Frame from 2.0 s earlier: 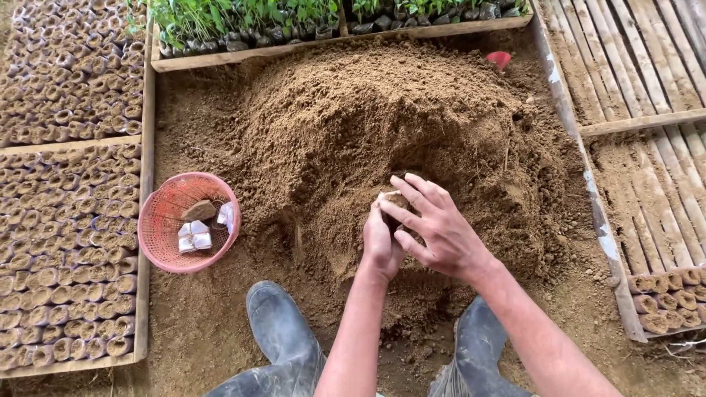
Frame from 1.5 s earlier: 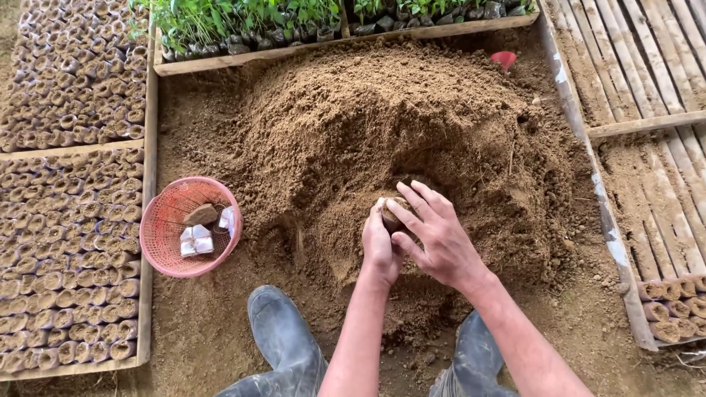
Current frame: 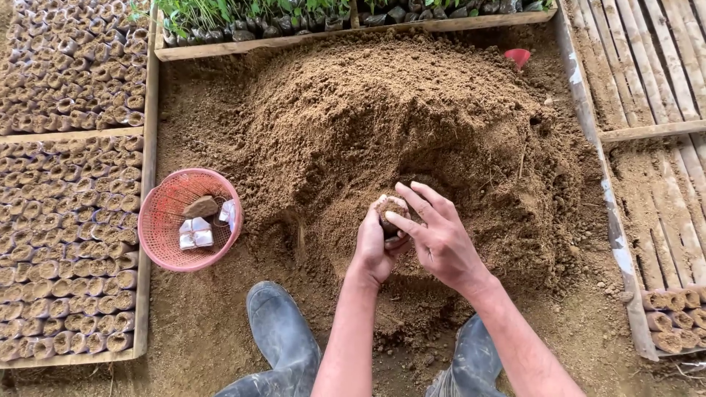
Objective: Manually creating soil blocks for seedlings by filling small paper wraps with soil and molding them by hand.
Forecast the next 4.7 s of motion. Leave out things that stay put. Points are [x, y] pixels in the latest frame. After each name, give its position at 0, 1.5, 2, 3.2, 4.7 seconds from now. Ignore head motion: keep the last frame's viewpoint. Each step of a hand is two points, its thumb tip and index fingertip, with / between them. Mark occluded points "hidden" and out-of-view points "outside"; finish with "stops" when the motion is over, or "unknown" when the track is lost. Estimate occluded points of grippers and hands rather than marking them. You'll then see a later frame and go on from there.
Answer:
small soil-filled paper wrap: [390, 213] [386, 215] [385, 216] [380, 221] [378, 219]
left hand: [384, 193]/[405, 215] [373, 202]/[393, 209] [375, 205]/[392, 208] [371, 211]/[393, 213] [365, 208]/[382, 210]
right hand: [419, 226]/[383, 216] [409, 223]/[398, 188] [384, 242]/[380, 208] [383, 240]/[370, 213] [459, 197]/[433, 190]

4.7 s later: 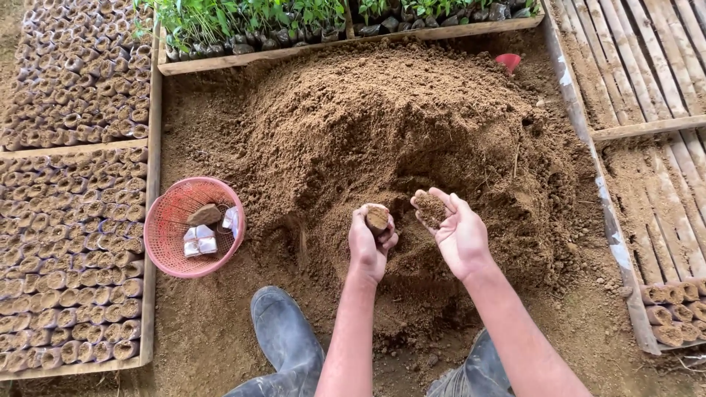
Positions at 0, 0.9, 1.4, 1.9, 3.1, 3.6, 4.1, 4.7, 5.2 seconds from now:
left hand: [364, 210]/[381, 211] [381, 210]/[395, 211] [376, 206]/[391, 216] [353, 204]/[369, 219] [379, 206]/[393, 212] [374, 208]/[391, 213] stops
right hand: [456, 196]/[430, 190] [386, 242]/[379, 211] [388, 241]/[375, 220] [421, 231]/[411, 218] [389, 241]/[383, 206] [385, 245]/[377, 216] [383, 240]/[378, 215] [384, 240]/[374, 217] [380, 241]/[370, 220]

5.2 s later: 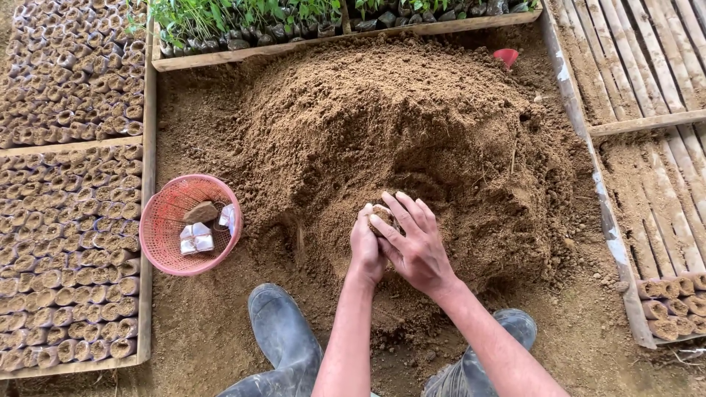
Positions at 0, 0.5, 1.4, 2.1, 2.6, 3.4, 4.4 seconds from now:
small soil-filled paper wrap: [381, 218] [360, 215] [383, 220] [386, 219] stops
left hand: [370, 201]/[385, 212] [343, 198]/[367, 217] [366, 202]/[385, 216] [374, 206]/[391, 212] [375, 204]/[390, 211] [380, 199]/[399, 209] [375, 200]/[397, 210]
right hand: [378, 238]/[368, 216] [413, 229]/[407, 219] [418, 207]/[396, 192] [383, 242]/[375, 214] [383, 240]/[370, 218] [388, 236]/[377, 213] [386, 233]/[386, 207]

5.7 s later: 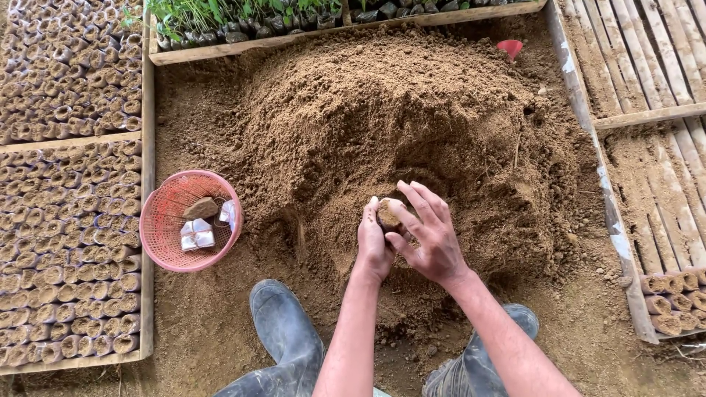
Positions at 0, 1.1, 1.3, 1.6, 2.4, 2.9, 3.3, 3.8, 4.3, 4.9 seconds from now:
left hand: [371, 198]/[392, 208] [360, 197]/[385, 205] [361, 195]/[388, 206] [368, 196]/[393, 212] [380, 188]/[398, 199] [380, 194]/[400, 208] [368, 198]/[395, 211] [360, 197]/[387, 208] stops
right hand: [386, 234]/[386, 204] [438, 198]/[425, 195] [429, 199]/[425, 191] [406, 208]/[395, 195] [388, 217]/[383, 206] [395, 207]/[397, 212] [443, 182]/[445, 198] [439, 191]/[451, 214] [433, 195]/[441, 212] [431, 230]/[424, 222]

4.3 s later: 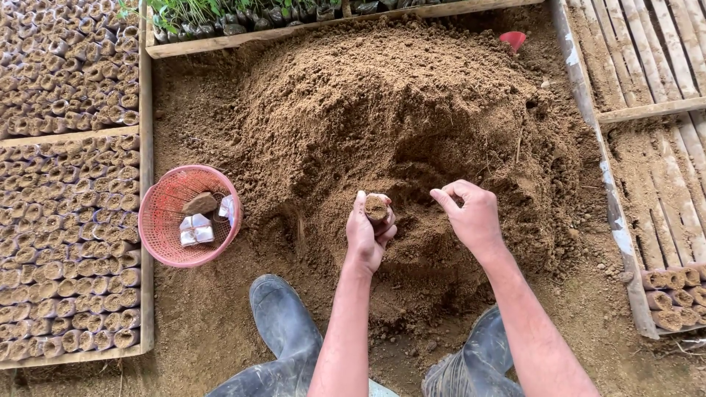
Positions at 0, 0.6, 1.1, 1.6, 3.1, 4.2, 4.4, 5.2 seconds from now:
left hand: [356, 192]/[385, 203] [357, 190]/[385, 202] [357, 192]/[384, 204] [369, 190]/[391, 204] [370, 195]/[388, 208] stops
right hand: [433, 190]/[441, 208] [431, 225]/[424, 217] [441, 192]/[424, 187] [420, 200]/[397, 179] [419, 216]/[384, 188] [420, 222]/[379, 200] [420, 220]/[380, 195] [399, 228]/[383, 192]

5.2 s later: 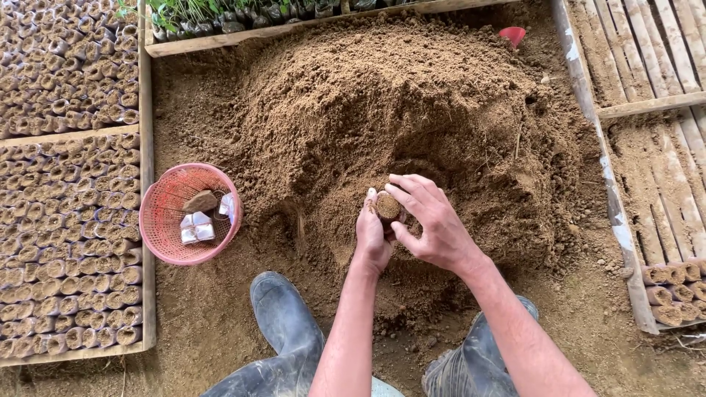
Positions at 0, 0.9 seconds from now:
small soil-filled paper wrap: [387, 207] [400, 221]
left hand: [371, 191]/[386, 201] [370, 189]/[418, 190]
right hand: [398, 224]/[382, 188] [398, 234]/[395, 207]

